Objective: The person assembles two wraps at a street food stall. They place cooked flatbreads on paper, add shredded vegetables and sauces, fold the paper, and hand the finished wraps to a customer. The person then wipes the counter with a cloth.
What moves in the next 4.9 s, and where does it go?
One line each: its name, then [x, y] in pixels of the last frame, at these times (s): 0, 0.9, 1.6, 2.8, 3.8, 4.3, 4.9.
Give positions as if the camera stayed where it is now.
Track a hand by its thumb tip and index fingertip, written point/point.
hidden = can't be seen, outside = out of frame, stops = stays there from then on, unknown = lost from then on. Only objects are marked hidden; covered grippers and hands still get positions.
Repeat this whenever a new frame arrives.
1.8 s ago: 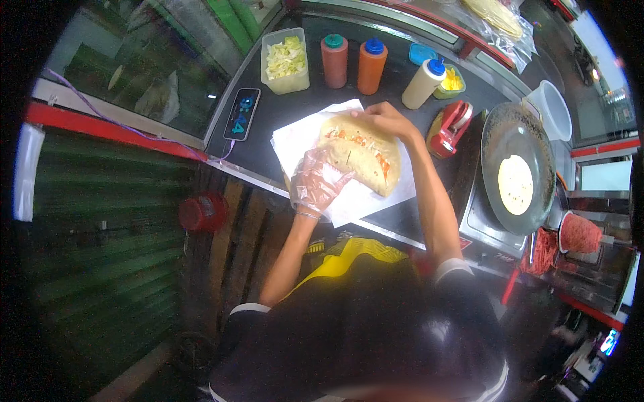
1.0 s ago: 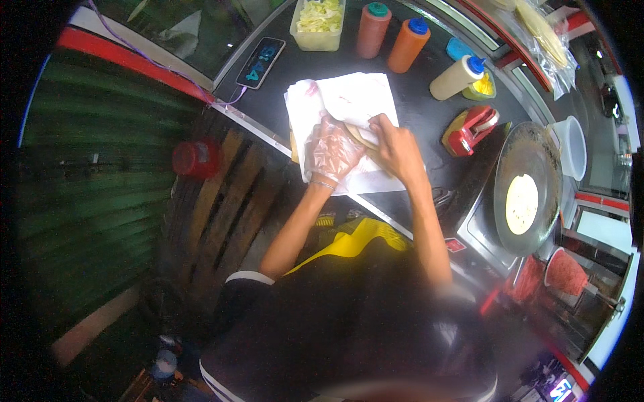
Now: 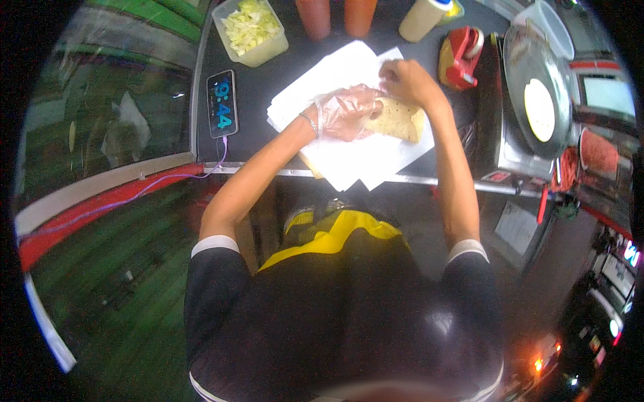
large filled flatbread wrap: [387, 117] [360, 155] [351, 159] [358, 162] [352, 134] [349, 127] [358, 103]
printed wrapping paper sheet: [380, 136] [379, 118] [376, 120] [378, 123] [378, 108] [375, 104] [379, 93]
left hand: [367, 131]/[371, 112] [343, 166]/[354, 155] [326, 172]/[343, 150] [336, 171]/[342, 152] [331, 134]/[331, 123] [325, 145]/[327, 127] [324, 76]/[319, 73]
right hand: [382, 83]/[385, 76] [353, 186]/[352, 177] [351, 177]/[350, 176] [375, 183]/[372, 173] [368, 157]/[360, 138] [365, 140]/[357, 118] [333, 112]/[329, 82]

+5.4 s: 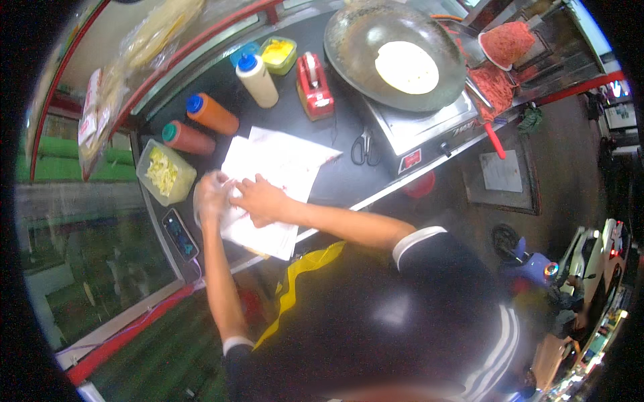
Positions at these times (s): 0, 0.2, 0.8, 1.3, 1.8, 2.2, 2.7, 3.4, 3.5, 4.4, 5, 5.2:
large filled flatbread wrap: [274, 179] [272, 181] [279, 198] [275, 201] [275, 170] [272, 174] [256, 170] [277, 163] [276, 161] [271, 168] [276, 162] [266, 167]
printed wrapping paper sheet: [282, 169] [278, 171] [281, 179] [280, 175] [279, 160] [275, 166] [256, 170] [277, 163] [276, 161] [271, 168] [276, 162] [266, 167]
left hand: [227, 182]/[221, 182] [235, 221]/[243, 223] [259, 222]/[249, 204] [249, 225]/[246, 220] [231, 192]/[225, 193] [231, 192]/[227, 191] [234, 200]/[232, 196] [262, 196]/[252, 179] [261, 197]/[251, 179] [259, 196]/[254, 185] [262, 200]/[256, 190] [250, 196]/[245, 186]
right hand: [253, 213]/[235, 199] [259, 214]/[245, 199] [270, 218]/[244, 204] [260, 216]/[252, 206] [251, 210]/[236, 201] [256, 211]/[239, 202] [260, 165]/[243, 164] [337, 106]/[333, 99] [341, 98]/[336, 93] [296, 153]/[299, 153] [289, 172]/[303, 168] [366, 150]/[372, 145]

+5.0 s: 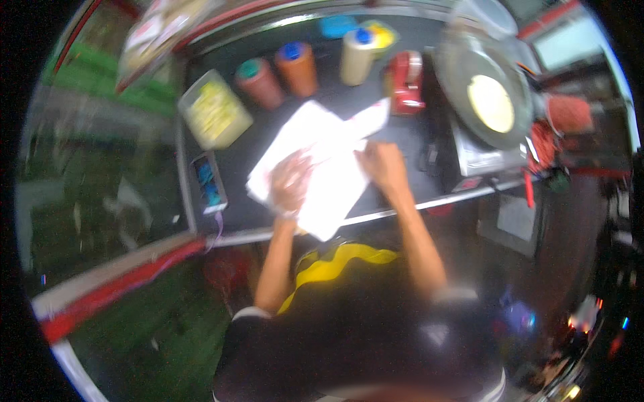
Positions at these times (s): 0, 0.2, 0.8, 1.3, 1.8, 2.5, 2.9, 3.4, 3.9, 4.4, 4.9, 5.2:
large filled flatbread wrap: [334, 140] [330, 142] [342, 141] [342, 141] [342, 141] [342, 141] [348, 137] [334, 135] [307, 122] [293, 139] [301, 147] [300, 157]
printed wrapping paper sheet: [334, 140] [330, 142] [342, 141] [342, 141] [342, 141] [342, 141] [348, 137] [334, 135] [307, 112] [292, 128] [300, 138] [301, 151]
small round flatbread: [491, 103] [491, 103] [486, 94] [497, 86] [478, 92] outside hidden hidden hidden hidden hidden hidden
metal tongs: [532, 147] [532, 147] [520, 123] [508, 88] [510, 94] outside [541, 110] [533, 125] hidden hidden hidden hidden
left hand: [308, 172]/[307, 161] [306, 166]/[306, 154] [482, 94]/[483, 84] [495, 80]/[492, 73] [312, 131]/[307, 120] [289, 202]/[290, 191] [318, 164]/[297, 148] [330, 152]/[312, 134] [321, 136]/[292, 126] [322, 144]/[305, 131] [323, 157]/[315, 147] [315, 160]/[303, 144]
right hand: [352, 155]/[365, 156] [443, 163]/[450, 160] [526, 137]/[529, 129] [527, 105]/[520, 94] [525, 117]/[524, 101] outside/[485, 2] [543, 118]/[545, 115] [489, 184]/[488, 193] [319, 154]/[323, 120] [303, 146]/[307, 127] [291, 178]/[288, 117] [304, 167]/[293, 142]

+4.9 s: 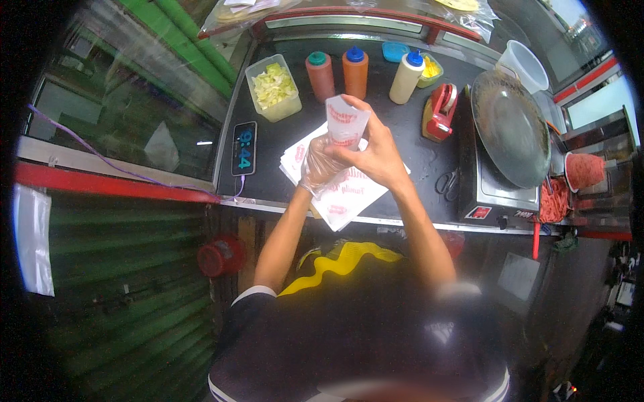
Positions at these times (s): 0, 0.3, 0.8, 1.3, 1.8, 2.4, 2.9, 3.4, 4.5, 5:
large filled flatbread wrap: [343, 131] [341, 137] [342, 124] [349, 178] [338, 159] [337, 160] [337, 163] [334, 164] [311, 99] outside
printed wrapping paper sheet: [345, 123] [343, 132] [342, 120] [349, 178] [338, 159] [337, 160] [337, 163] [334, 164] [311, 99] outside
left hand: [358, 151]/[353, 141] [351, 149]/[344, 133] [330, 121]/[331, 118] [331, 193]/[332, 193] [338, 192]/[336, 190] [336, 192]/[336, 195] [338, 193]/[337, 194] [340, 194]/[338, 199] [322, 116]/[313, 110] outside
right hand: [329, 149]/[341, 101] [342, 145]/[340, 121] [360, 121]/[365, 124] [369, 178]/[369, 182] [446, 122]/[438, 123] [436, 140]/[433, 138] [345, 178]/[341, 169] [332, 151]/[334, 122] [415, 179]/[419, 164] [415, 176]/[417, 163]

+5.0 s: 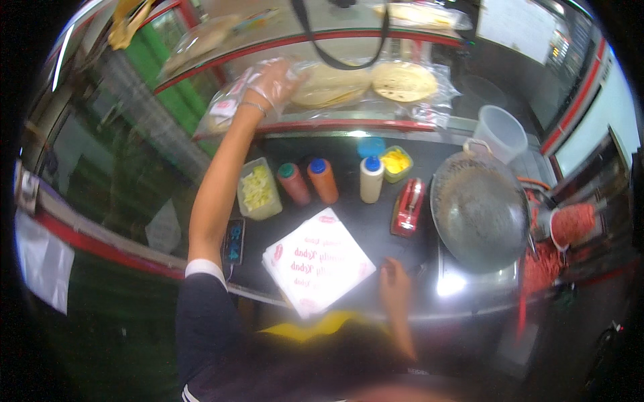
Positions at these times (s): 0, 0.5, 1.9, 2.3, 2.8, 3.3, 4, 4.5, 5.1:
small round flatbread: [404, 82] [401, 81] [306, 241] [308, 251] [326, 261] [321, 263] stops
metal tongs: hidden [538, 238] [515, 214] [539, 217] [358, 267] [359, 270] [362, 269] [357, 268] [357, 256]
portion of red meat strips: hidden hidden hidden [528, 188] [326, 262] [331, 268] [328, 267] [321, 264] [321, 267]
left hand: [312, 71]/[299, 64] [368, 78]/[381, 71] [294, 243]/[278, 239] [289, 251]/[284, 257] [325, 280]/[315, 246] [320, 279]/[315, 258] [333, 282]/[333, 256] [317, 273]/[315, 253] [267, 186]/[264, 182]
right hand: [385, 270]/[388, 258] [515, 271]/[518, 266] [518, 227]/[515, 223] [544, 241]/[544, 232] [381, 275]/[375, 265] [389, 277]/[380, 261] [384, 282]/[379, 265] [382, 283]/[377, 265] [379, 275]/[376, 254]

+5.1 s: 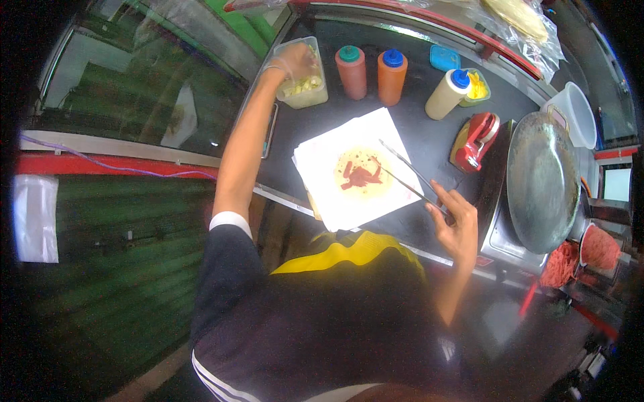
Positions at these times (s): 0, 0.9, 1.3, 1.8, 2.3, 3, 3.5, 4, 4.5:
metal tongs: [413, 179] [422, 177] [415, 185] [413, 189] [438, 192] [446, 206] [507, 230] [561, 268] [583, 245]
handful of shredded lettuce: hidden [325, 70] [357, 161] [364, 163] [356, 162] [356, 162] [356, 162] [356, 162] hidden
left hand: [311, 70]/[308, 66] [324, 72]/[323, 61] [360, 166]/[357, 159] [364, 177]/[360, 159] [299, 60]/[299, 58] [337, 127]/[336, 122] [341, 165]/[340, 158] [337, 144]/[337, 135] [459, 93]/[441, 55]
right hand: [430, 208]/[433, 182] [440, 206]/[447, 182] [431, 213]/[436, 191] [429, 220]/[436, 195] [447, 228]/[459, 207] [448, 243]/[464, 222] [497, 261]/[521, 247] [552, 285]/[559, 283] [570, 257]/[577, 249]

